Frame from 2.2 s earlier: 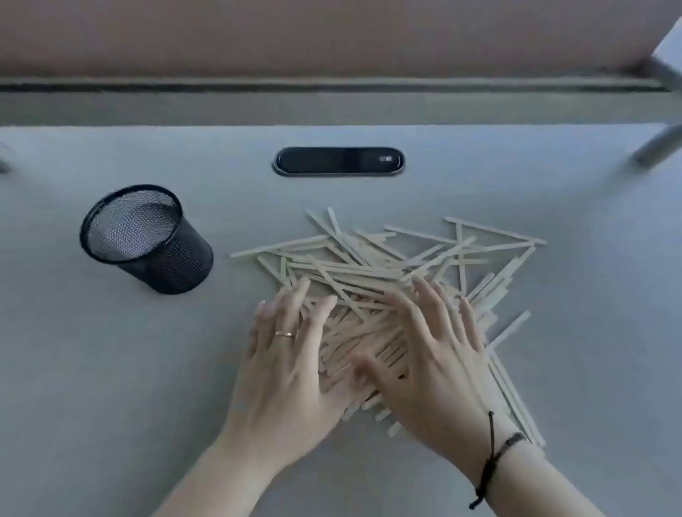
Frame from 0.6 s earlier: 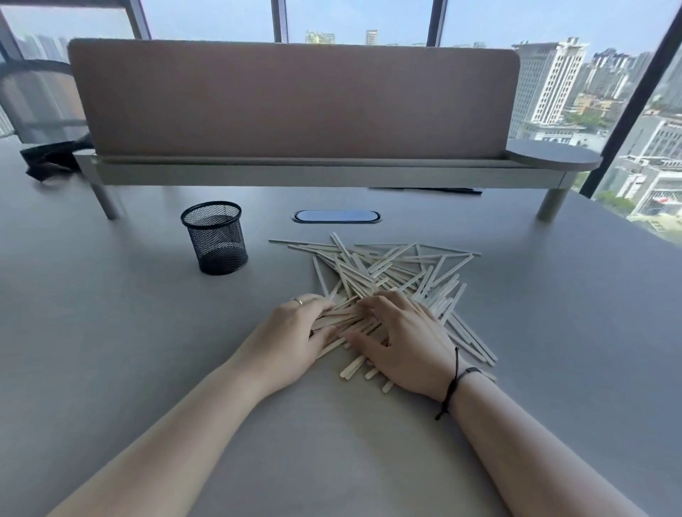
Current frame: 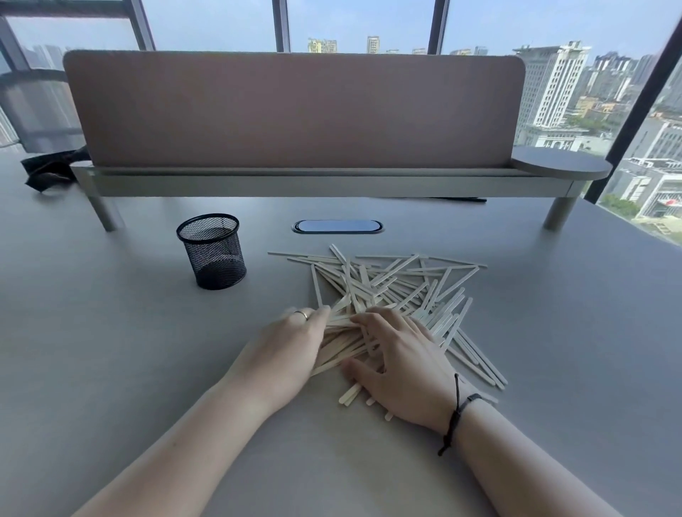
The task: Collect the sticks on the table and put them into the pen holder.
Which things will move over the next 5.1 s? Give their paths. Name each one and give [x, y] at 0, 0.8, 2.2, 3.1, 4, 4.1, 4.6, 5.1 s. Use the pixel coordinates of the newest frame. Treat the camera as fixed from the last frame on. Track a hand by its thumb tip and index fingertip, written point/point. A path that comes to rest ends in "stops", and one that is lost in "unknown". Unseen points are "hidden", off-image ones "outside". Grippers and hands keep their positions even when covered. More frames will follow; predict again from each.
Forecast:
bunch of wooden sticks: [325, 330] [316, 328] [321, 321] [274, 272] [250, 282] [249, 282] [244, 276] [226, 274]
bunch of wooden sticks: [378, 352] [378, 352] [378, 352] [378, 352] [378, 352] [378, 352] [370, 334] [390, 336]
left hand: [304, 330]/[327, 308] [294, 331]/[314, 297] [339, 333]/[304, 331] [299, 269]/[261, 305] [277, 266]/[284, 289] [278, 265]/[284, 288] [282, 273]/[260, 294] [254, 259]/[231, 297]
right hand: [343, 357]/[350, 313] [343, 356]/[347, 314] [357, 331]/[368, 289] [345, 349]/[362, 291] [357, 339]/[362, 321] [357, 336]/[363, 323] [350, 337]/[363, 312] [344, 331]/[381, 332]

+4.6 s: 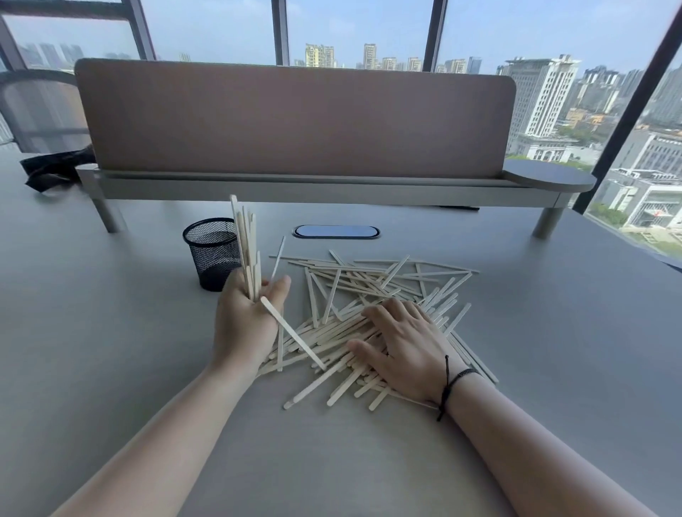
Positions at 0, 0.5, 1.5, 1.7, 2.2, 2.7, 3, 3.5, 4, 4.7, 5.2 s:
bunch of wooden sticks: [252, 279] [234, 277] [255, 290] [255, 289] [253, 290] [266, 293] [269, 284] [270, 292] [273, 297] [280, 305] [278, 306]
bunch of wooden sticks: [368, 336] [385, 340] [392, 338] [392, 338] [380, 289] [397, 256] [355, 255] [378, 248] [354, 283] [350, 300] [345, 320]
left hand: [287, 277]/[266, 296] [260, 262]/[238, 299] [280, 275]/[258, 314] [280, 275]/[254, 313] [281, 270]/[265, 330] [290, 271]/[295, 322] [302, 271]/[316, 295] [297, 271]/[287, 327] [303, 279]/[286, 326] [312, 286]/[310, 326] [307, 288]/[291, 333]
right hand: [351, 338]/[362, 315] [345, 332]/[379, 334] [343, 357]/[393, 343] [339, 365]/[398, 343] [350, 289]/[394, 309] [370, 227]/[399, 280] [326, 248]/[364, 297] [350, 219]/[375, 287] [327, 260]/[363, 306] [312, 291]/[344, 329] [312, 293]/[343, 339]

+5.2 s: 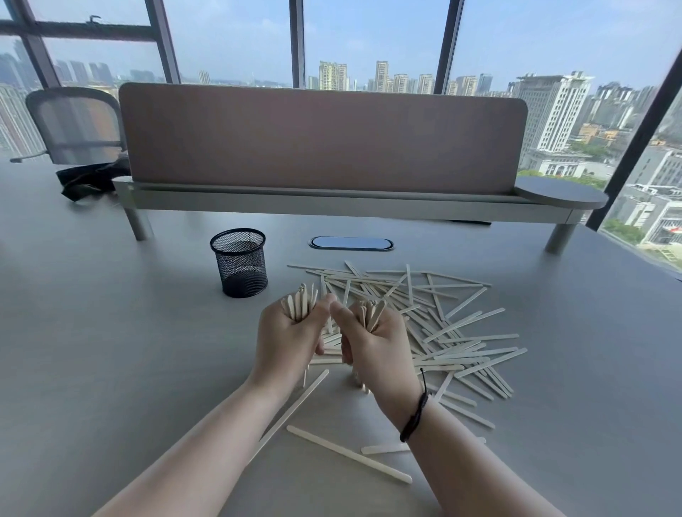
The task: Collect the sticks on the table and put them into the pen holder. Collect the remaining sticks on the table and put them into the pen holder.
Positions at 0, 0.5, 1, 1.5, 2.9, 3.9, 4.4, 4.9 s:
black mesh pen holder: [241, 262] [241, 262] [241, 262] [241, 262] [252, 308] stops
bunch of wooden sticks: [300, 312] [298, 311] [290, 303] [201, 214] [241, 305] [235, 294] stops
bunch of wooden sticks: [369, 325] [370, 327] [365, 318] [276, 232] [263, 299] [256, 275] stops
left hand: [328, 295]/[313, 338] [344, 292]/[307, 319] [323, 278]/[299, 324] [200, 154]/[197, 198] [211, 234]/[223, 255] [376, 437]/[377, 341] [362, 321]/[345, 316] [369, 368]/[348, 309]
right hand: [335, 300]/[362, 345] [332, 297]/[363, 336] [326, 281]/[353, 326] [260, 166]/[269, 208] [232, 228]/[242, 264] [371, 366]/[375, 349] [386, 442]/[369, 338] [396, 408]/[398, 313]

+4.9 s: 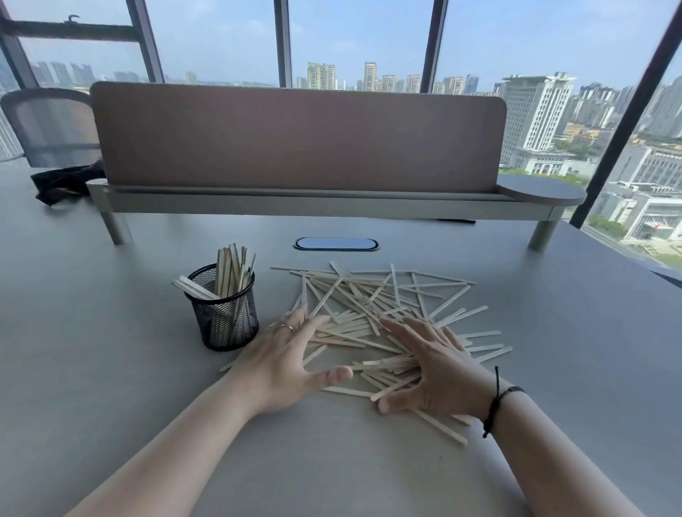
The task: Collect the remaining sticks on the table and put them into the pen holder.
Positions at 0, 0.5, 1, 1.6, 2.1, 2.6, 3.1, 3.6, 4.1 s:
left hand: [349, 371]/[330, 311] [355, 384]/[344, 322] [352, 371]/[336, 316] [350, 365]/[325, 315] [351, 370]/[319, 303] [356, 381]/[333, 321] [355, 381]/[336, 321] [360, 384]/[339, 323] [378, 391]/[365, 329]
right hand: [377, 411]/[380, 314] [362, 381]/[371, 326] [351, 337]/[361, 313] [305, 279]/[320, 281] [323, 322]/[324, 317] [364, 291]/[365, 283] [416, 290]/[415, 285] [412, 316]/[420, 324] [386, 325]/[386, 317]

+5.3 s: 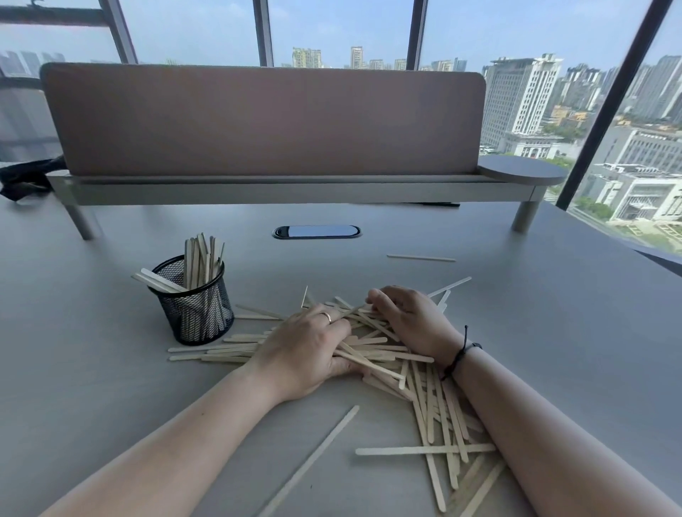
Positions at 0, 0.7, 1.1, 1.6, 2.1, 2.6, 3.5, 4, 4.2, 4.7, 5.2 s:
bunch of wooden sticks: [336, 343] [336, 318] [303, 288] [277, 282] [305, 301] [277, 291] [291, 365] [291, 351] [283, 351] stops
bunch of wooden sticks: hidden hidden [331, 367] [331, 367] [331, 367] [331, 367] [319, 341] [327, 341] stops
left hand: [367, 365]/[338, 342] [367, 333]/[328, 328] [329, 271]/[303, 323] [306, 262]/[292, 319] [331, 287]/[314, 325] [316, 270]/[272, 312] [320, 375]/[304, 372] [330, 380]/[303, 345] [322, 378]/[297, 315] [323, 368]/[312, 326] [294, 356]/[313, 324]
right hand: [371, 291]/[377, 313] [376, 284]/[376, 314] [369, 295]/[373, 313] [363, 306]/[365, 312] [358, 311]/[364, 312] [323, 384]/[325, 301] [315, 359]/[318, 319] [310, 354]/[326, 325] [308, 359]/[331, 331] [308, 358]/[330, 330] [311, 356]/[328, 307]

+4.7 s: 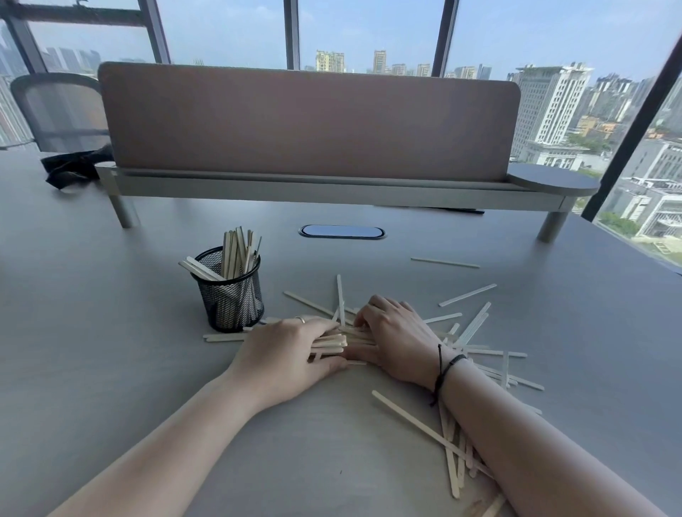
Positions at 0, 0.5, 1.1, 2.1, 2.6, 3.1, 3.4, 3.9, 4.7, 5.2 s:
bunch of wooden sticks: [318, 344] [313, 343] [301, 329] [244, 293] [242, 292] [235, 287] [235, 288] [231, 284] [260, 296] [261, 301]
bunch of wooden sticks: [364, 336] [361, 335] [353, 334] [334, 333] [337, 335] [343, 320] [344, 322] [348, 301] [365, 264] [323, 314]
left hand: [352, 362]/[341, 322] [323, 349]/[343, 319] [338, 342]/[326, 307] [270, 270]/[246, 310] [268, 266]/[246, 307] [262, 261]/[250, 302] [261, 262]/[252, 303] [257, 261]/[242, 300] [292, 281]/[261, 317] [296, 286]/[279, 319]
right hand: [338, 351]/[356, 327] [341, 349]/[355, 305] [337, 362]/[345, 320] [295, 353]/[331, 323] [296, 349]/[339, 336] [317, 321]/[354, 324] [317, 323]/[350, 325] [331, 296]/[371, 312] [343, 231]/[354, 277] [289, 298]/[322, 335]

